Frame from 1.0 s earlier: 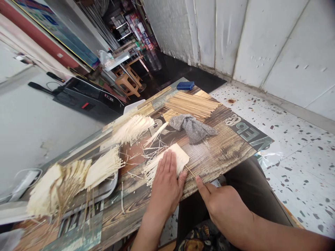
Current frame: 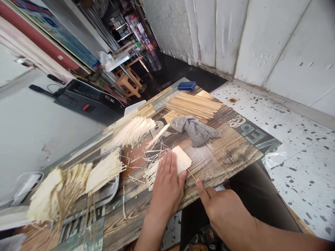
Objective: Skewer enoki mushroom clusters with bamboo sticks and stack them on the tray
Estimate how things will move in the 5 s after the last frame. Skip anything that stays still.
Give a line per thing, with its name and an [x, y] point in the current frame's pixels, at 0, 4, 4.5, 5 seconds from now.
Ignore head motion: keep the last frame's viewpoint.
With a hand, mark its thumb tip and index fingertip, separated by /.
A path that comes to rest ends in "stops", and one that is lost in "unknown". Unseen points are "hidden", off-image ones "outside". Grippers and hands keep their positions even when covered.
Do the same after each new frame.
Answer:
pale fringed enoki cluster: hidden [169, 165] [153, 153] [118, 170]
thin bamboo skewer: [192, 174] [186, 170] [162, 180] [134, 186]
right hand: [208, 200]/[195, 183] [198, 184]/[189, 172] [180, 201]/[166, 181] [153, 203]/[138, 187]

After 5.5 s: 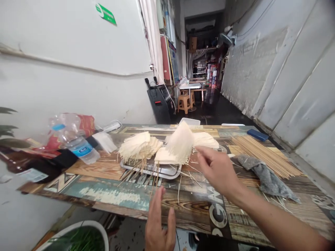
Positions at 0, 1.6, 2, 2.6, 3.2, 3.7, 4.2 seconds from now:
pale fringed enoki cluster: [181, 142] [211, 161] stops
pale fringed enoki cluster: [204, 139] [204, 139] [204, 139] [205, 140] [202, 139] [200, 138] [193, 121]
left hand: [169, 208]/[162, 190] [209, 146]/[207, 141] [207, 134]/[203, 132] [210, 134]/[206, 133] [208, 138]/[205, 132] [204, 134]/[200, 134] [198, 114]/[194, 114]
right hand: [200, 154]/[191, 150] [266, 160]/[272, 159] [271, 159]/[274, 161] [278, 157]/[274, 158] stops

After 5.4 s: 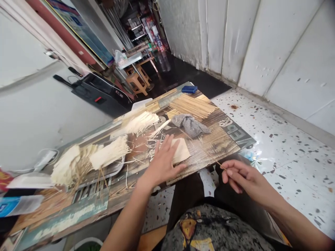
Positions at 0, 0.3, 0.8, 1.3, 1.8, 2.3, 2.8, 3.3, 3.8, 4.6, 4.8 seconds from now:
thin bamboo skewer: [214, 160] [211, 162] [189, 166] [197, 163] [195, 164] [194, 164] stops
left hand: [186, 163]/[180, 140] [185, 157]/[180, 140] [183, 162]/[188, 165] [179, 147]/[171, 135] [182, 148]/[175, 137] [182, 148]/[176, 137] [182, 148]/[176, 137] [183, 148]/[176, 137] [183, 149]/[175, 137] [183, 148]/[175, 137] [180, 152]/[175, 138]
right hand: [227, 168]/[221, 169] [222, 175]/[218, 177] [214, 186]/[203, 176] [214, 185]/[203, 172] [212, 184]/[203, 172] [210, 183]/[202, 172] [209, 183]/[201, 172] [210, 183]/[202, 172] [209, 182]/[202, 172] stops

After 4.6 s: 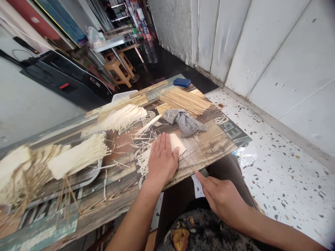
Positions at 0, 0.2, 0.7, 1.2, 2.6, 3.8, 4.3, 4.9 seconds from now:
left hand: [176, 148]/[167, 135] [174, 152]/[168, 136] [182, 165]/[175, 147] [183, 165]/[175, 147] [183, 166]/[176, 147] [180, 156]/[170, 140] [181, 157]/[173, 140] [181, 157]/[173, 140]
right hand: [206, 185]/[196, 172] [207, 185]/[197, 172] [208, 186]/[196, 173] [207, 188]/[196, 173] [198, 180]/[188, 167] [211, 193]/[196, 175] [211, 191]/[197, 175] [206, 192]/[192, 173]

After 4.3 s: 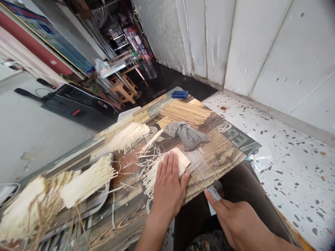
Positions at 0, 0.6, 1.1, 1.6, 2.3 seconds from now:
thin bamboo skewer: [196, 181] [194, 179] [192, 176] stops
left hand: [186, 173]/[177, 155] [187, 173]/[177, 155] [186, 172]/[176, 154] [188, 173]/[177, 154] [182, 167]/[172, 151]
right hand: [224, 212]/[206, 192] [219, 212]/[201, 190] [213, 207]/[198, 186] [210, 202]/[193, 183] [210, 204]/[193, 184]

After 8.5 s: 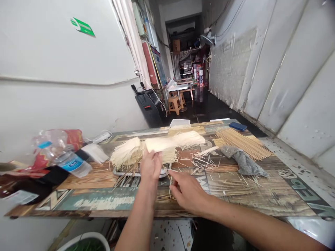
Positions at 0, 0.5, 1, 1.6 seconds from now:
pale fringed enoki cluster: [161, 144] [161, 153] [158, 152] [158, 152]
left hand: [156, 149]/[155, 140] [163, 153]/[146, 146] [197, 135]/[195, 131] [195, 134]/[195, 133]
right hand: [174, 186]/[167, 178] [237, 149]/[237, 150] unknown

